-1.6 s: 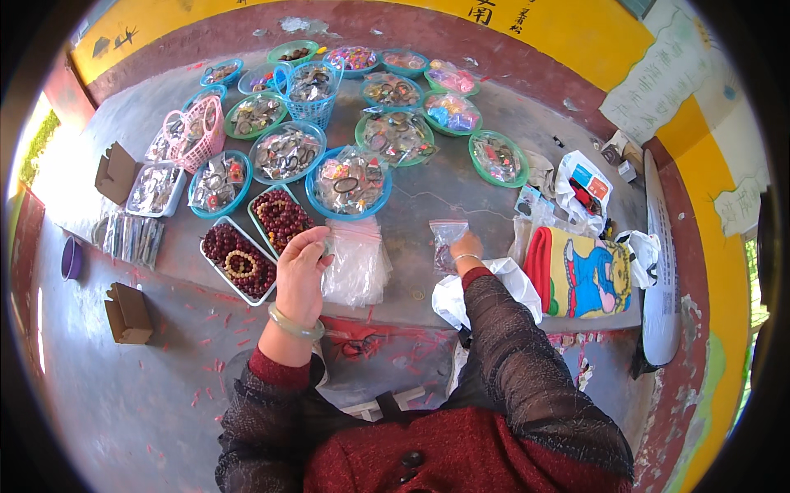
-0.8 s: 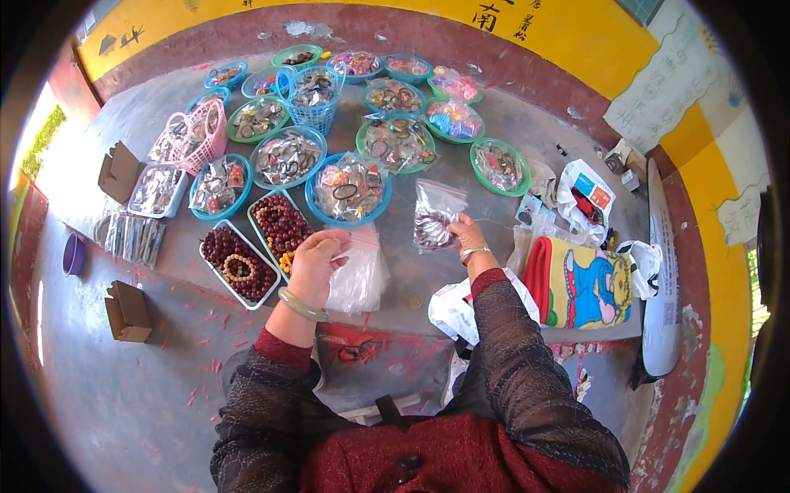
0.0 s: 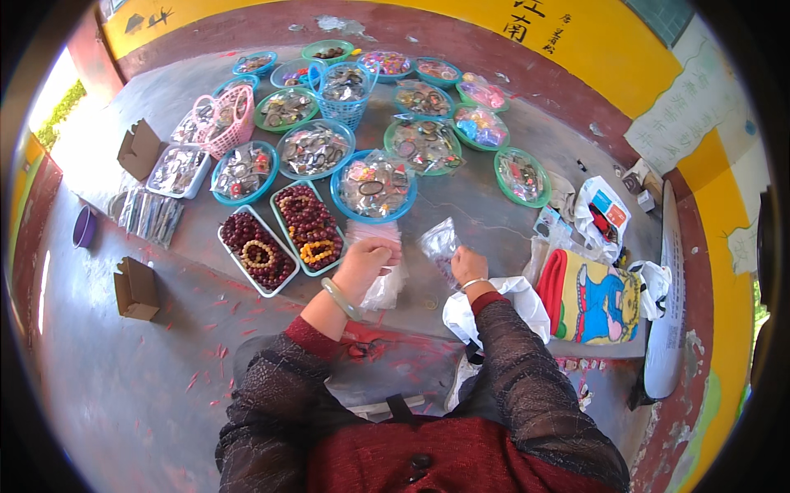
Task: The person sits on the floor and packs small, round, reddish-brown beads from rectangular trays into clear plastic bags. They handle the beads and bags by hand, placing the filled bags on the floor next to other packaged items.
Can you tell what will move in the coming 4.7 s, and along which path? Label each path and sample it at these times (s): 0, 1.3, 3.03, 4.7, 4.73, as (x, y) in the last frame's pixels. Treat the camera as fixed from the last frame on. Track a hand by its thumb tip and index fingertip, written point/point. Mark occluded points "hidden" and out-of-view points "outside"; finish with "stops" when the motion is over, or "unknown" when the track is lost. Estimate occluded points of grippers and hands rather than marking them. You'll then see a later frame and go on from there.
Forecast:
clear zip bag: (439, 244) (426, 228) (435, 246) (371, 262) (371, 263)
reddish-brown bead bracelet: (444, 254) (454, 234) (334, 245) hidden hidden
left hand: (389, 250)/(398, 250) (352, 219)/(397, 217) (339, 255)/(333, 251) (324, 228)/(317, 227) (329, 232)/(322, 232)
right hand: (457, 254)/(457, 257) (480, 208)/(458, 211) (482, 207)/(480, 217) (391, 273)/(385, 277) (385, 278)/(378, 284)

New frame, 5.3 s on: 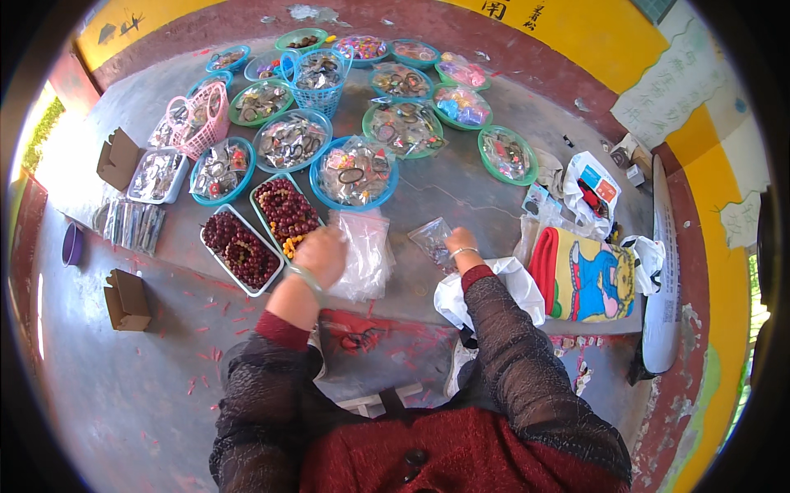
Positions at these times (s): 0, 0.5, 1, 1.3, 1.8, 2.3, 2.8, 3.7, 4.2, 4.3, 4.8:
clear zip bag: (434, 243) (432, 245) (456, 199) (424, 253) (410, 249) (393, 251) (441, 225) (428, 236) (358, 219) (354, 244) (352, 249)
reddish-brown bead bracelet: (442, 253) (440, 255) (470, 210) (447, 255) (432, 250) (398, 259) (366, 245) (212, 238) (210, 232) (214, 229) hidden
left hand: (344, 244)/(336, 248) (369, 272)/(354, 246) (397, 245)/(382, 226) (391, 250)/(416, 245) (371, 249)/(398, 235) (357, 240)/(393, 238) (349, 242)/(366, 240) (232, 231)/(232, 234) (226, 227)/(224, 219) (240, 217)/(242, 210) (368, 267)/(359, 242)
right hand: (447, 239)/(452, 235) (455, 253)/(462, 249) (476, 197)/(473, 193) (456, 222)/(447, 225) (449, 216)/(445, 216) (421, 239)/(422, 229) (468, 210)/(470, 205) (434, 214)/(436, 213) (354, 258)/(353, 250) (346, 281)/(347, 272) (415, 283)/(421, 281)

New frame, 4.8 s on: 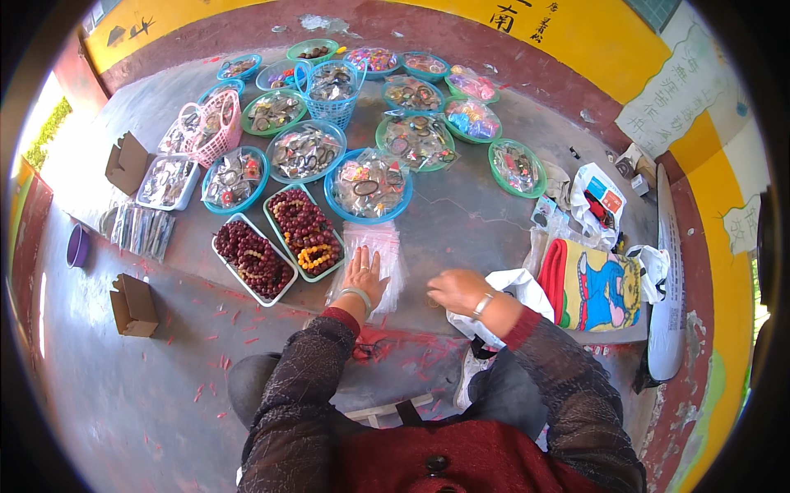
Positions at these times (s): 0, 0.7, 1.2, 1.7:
dark red bead bracelet: hidden hidden (285, 200) (286, 168)
left hand: (384, 278)/(376, 253) (389, 275)/(378, 249) (299, 214)/(297, 212) (294, 172)/(287, 172)
right hand: (433, 294)/(438, 293) (479, 344)/(477, 336) (458, 346)/(455, 340) (455, 343)/(455, 342)

